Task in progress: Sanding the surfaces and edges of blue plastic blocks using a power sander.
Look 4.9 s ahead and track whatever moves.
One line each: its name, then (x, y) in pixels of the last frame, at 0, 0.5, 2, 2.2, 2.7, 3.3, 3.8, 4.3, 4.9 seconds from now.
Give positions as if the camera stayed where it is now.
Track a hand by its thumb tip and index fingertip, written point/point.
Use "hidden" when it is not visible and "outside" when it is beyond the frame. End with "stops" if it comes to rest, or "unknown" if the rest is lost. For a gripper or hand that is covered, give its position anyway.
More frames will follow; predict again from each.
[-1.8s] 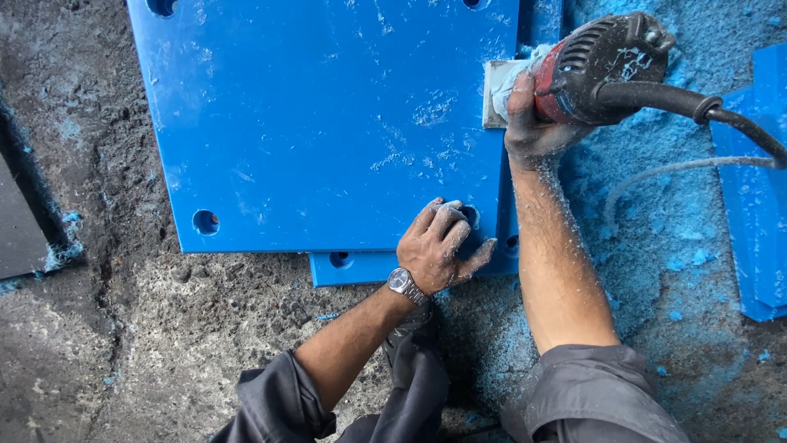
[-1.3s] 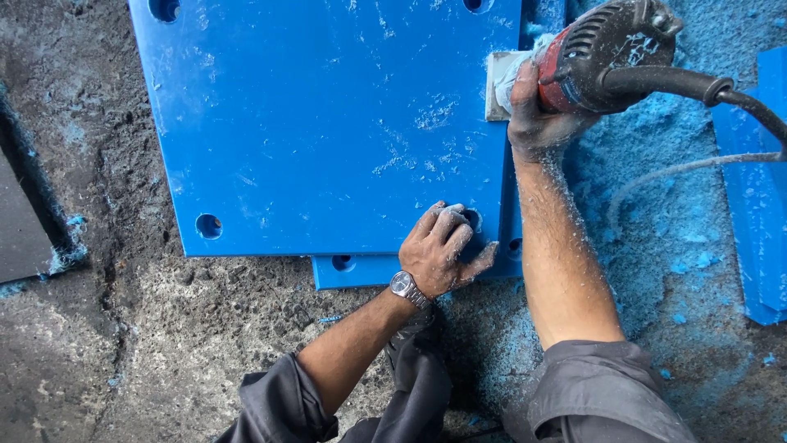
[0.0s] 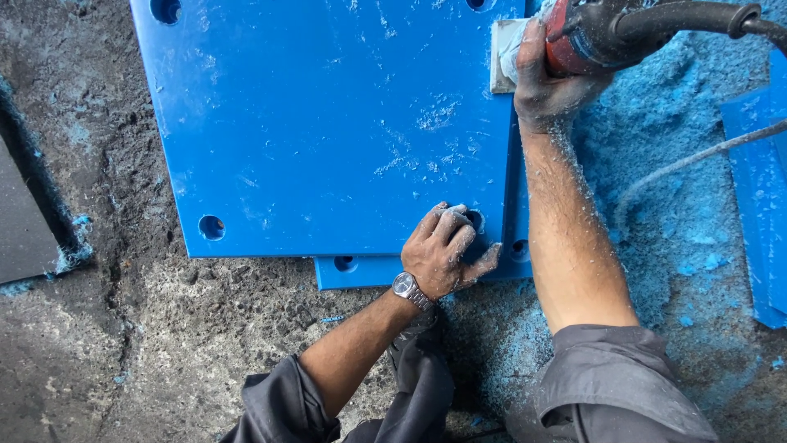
red and black corded power tool: (588, 31) (586, 29) (583, 181) (586, 177) (593, 169) (601, 151) (610, 137) (616, 117) (622, 99)
blue plastic block with corner holes: (333, 113) (332, 116) (338, 151) (339, 149) (339, 152) (338, 156) stops
left hand: (495, 251)/(471, 228) (496, 258)/(473, 227) (481, 70)/(476, 42) (483, 75)/(480, 44) (483, 81)/(479, 47) stops
right hand: (534, 43)/(589, 17) (537, 34)/(596, 10) (525, 184)/(586, 149) (529, 179)/(594, 146) (536, 171)/(607, 141) (544, 153)/(629, 128) (553, 136)/(634, 107) (559, 118)/(638, 87) (566, 100)/(624, 73)

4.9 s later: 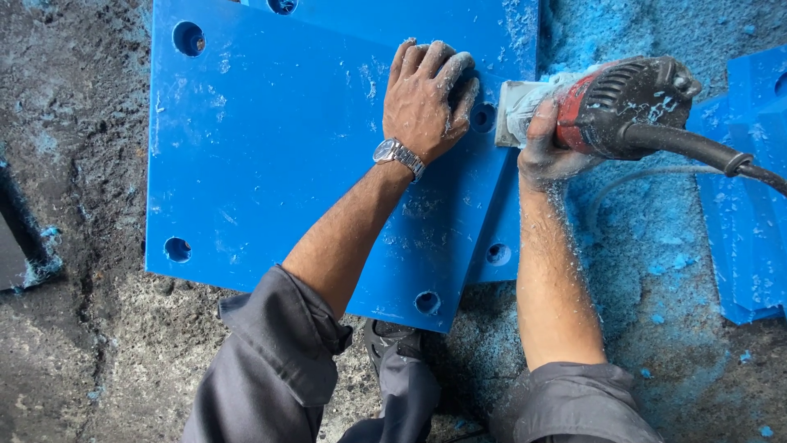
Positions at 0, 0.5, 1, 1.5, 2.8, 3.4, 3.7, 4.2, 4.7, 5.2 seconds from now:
red and black corded power tool: (598, 111) (598, 98) (603, 85) (607, 77) (593, 85) (663, 243) (654, 271) (549, 290) (502, 300) (507, 303)
blue plastic block with corner holes: (332, 160) (333, 162) (335, 164) (336, 166) (328, 173) (334, 200) (360, 166) (364, 149) stops
left hand: (471, 90)/(467, 57) (469, 93)/(465, 58) (472, 92)/(467, 61) (471, 96)/(466, 61) (469, 104)/(462, 70) (497, 241)/(497, 169) (497, 266)/(520, 220) (430, 295)/(456, 253) (456, 314)/(462, 254) (460, 310)/(466, 255)
right hand: (548, 109)/(600, 87) (548, 98)/(602, 75) (549, 91)/(617, 65) (552, 82)/(621, 60) (545, 86)/(610, 60) (632, 229)/(705, 216) (623, 266)/(693, 255) (512, 284)/(560, 262) (478, 308)/(522, 271) (461, 308)/(498, 273)

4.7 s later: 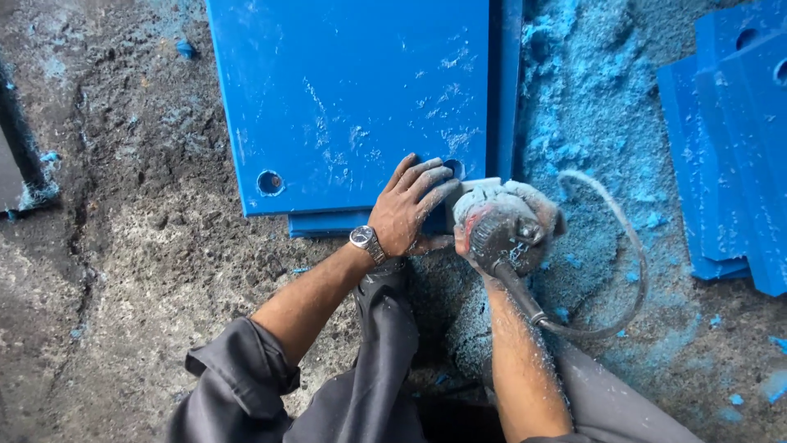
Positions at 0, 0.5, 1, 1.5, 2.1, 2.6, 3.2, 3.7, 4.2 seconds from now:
red and black corded power tool: (500, 228) (505, 231) (513, 233) (515, 231) (514, 227) (516, 220) (514, 213) (511, 207) (511, 199)
blue plastic block with corner holes: (353, 68) (350, 74) (349, 76) (346, 78) (345, 79) (342, 81) (338, 77) (337, 68) (336, 62)
left hand: (454, 242)/(460, 179) (458, 239)/(464, 180) (462, 240)/(470, 181) (466, 241)/(466, 179) (463, 242)/(441, 183) (464, 233)/(442, 186) (461, 224)/(442, 191) stops
right hand: (476, 235)/(522, 198) (458, 237)/(496, 202) (468, 234)/(504, 201) (474, 237)/(502, 205) (472, 229)/(504, 200) (484, 231)/(497, 194) (476, 220)/(503, 183) (481, 217)/(484, 184) (469, 205)/(496, 173)

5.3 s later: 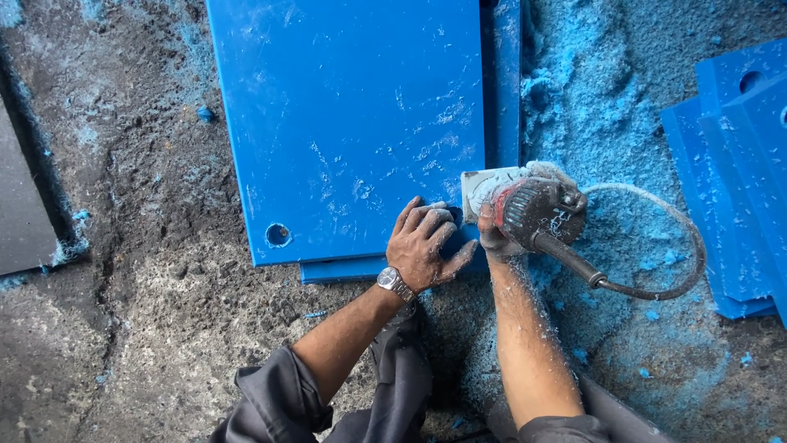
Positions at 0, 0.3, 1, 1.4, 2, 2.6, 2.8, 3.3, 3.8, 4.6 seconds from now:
red and black corded power tool: (525, 207) (528, 200) (532, 187) (535, 176) (538, 163) (541, 147) (541, 142) (543, 130) (538, 203) (528, 243)
blue plastic block with corner holes: (353, 102) (353, 103) (354, 103) (353, 103) (353, 102) (354, 102) (353, 102) (353, 104) (350, 105) (363, 137)
left hand: (471, 247)/(455, 225) (472, 246)/(456, 222) (474, 248)/(457, 224) (474, 247)/(457, 226) (475, 247)/(459, 228) (476, 247)/(460, 227) (476, 247)/(460, 228) (477, 248)/(461, 228) (468, 249)/(460, 222) (455, 297)/(456, 275)
right hand: (485, 213)/(518, 181) (489, 214)/(518, 174) (492, 202)/(524, 160) (539, 199)/(529, 167) (498, 173)/(533, 140) (495, 154)/(541, 124) (495, 149)/(543, 119) (495, 140)/(548, 110) (560, 218)/(541, 182) (549, 245)/(533, 224)

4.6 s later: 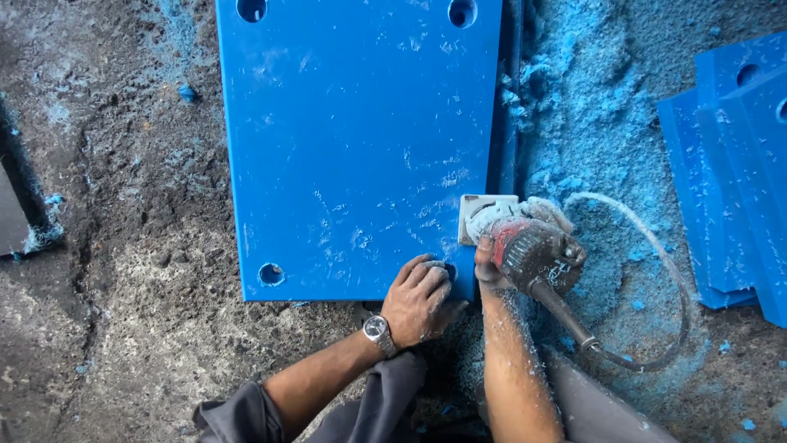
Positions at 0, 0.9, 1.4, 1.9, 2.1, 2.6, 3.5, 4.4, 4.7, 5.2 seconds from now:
red and black corded power tool: (521, 246) (529, 252) (537, 245) (540, 243) (540, 240) (541, 230) (540, 208) (541, 186) (542, 179) (548, 170)
blue plastic block with corner holes: (357, 140) (356, 159) (358, 156) (357, 159) (354, 160) (354, 161) (359, 170) stops
left hand: (449, 301)/(451, 280) (445, 3)/outside outside (447, 1)/outside (445, 1)/outside outside (449, 1)/outside (451, 1)/outside (451, 2)/outside (450, 5)/outside
right hand: (542, 247)/(527, 228) (499, 256)/(514, 220) (493, 249)/(532, 221) (494, 245)/(536, 215) (494, 241)/(536, 211) (503, 240)/(521, 200) (491, 216)/(576, 174) (522, 196)/(525, 152) (551, 194)/(532, 150) (502, 172)/(545, 137)

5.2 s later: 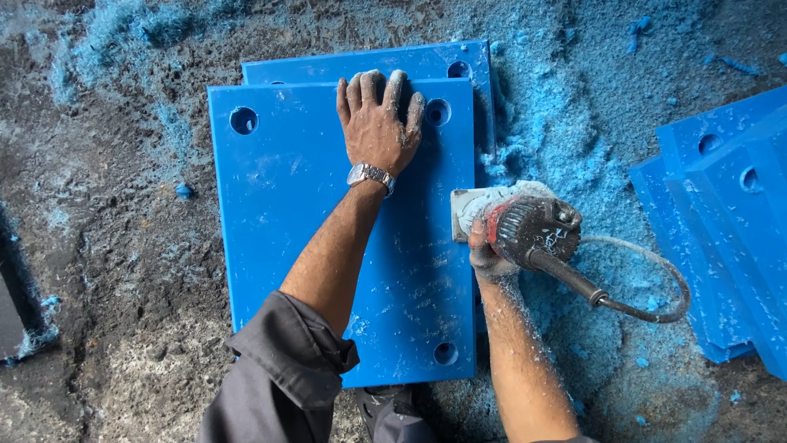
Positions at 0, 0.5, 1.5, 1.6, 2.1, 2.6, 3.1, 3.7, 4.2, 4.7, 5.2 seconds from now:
red and black corded power tool: (516, 225) (520, 214) (523, 189) (524, 187) (524, 175) (525, 166) (526, 155) (530, 183) (531, 180) (535, 143) (533, 134)
right hand: (476, 229)/(510, 198) (479, 221)/(516, 189) (481, 194)/(525, 168) (482, 191)/(524, 167) (483, 180)/(524, 156) (482, 170)/(530, 143) (484, 161)/(531, 135) (481, 185)/(538, 153) (481, 180)/(539, 144) (488, 152)/(528, 125) (488, 142)/(534, 116)

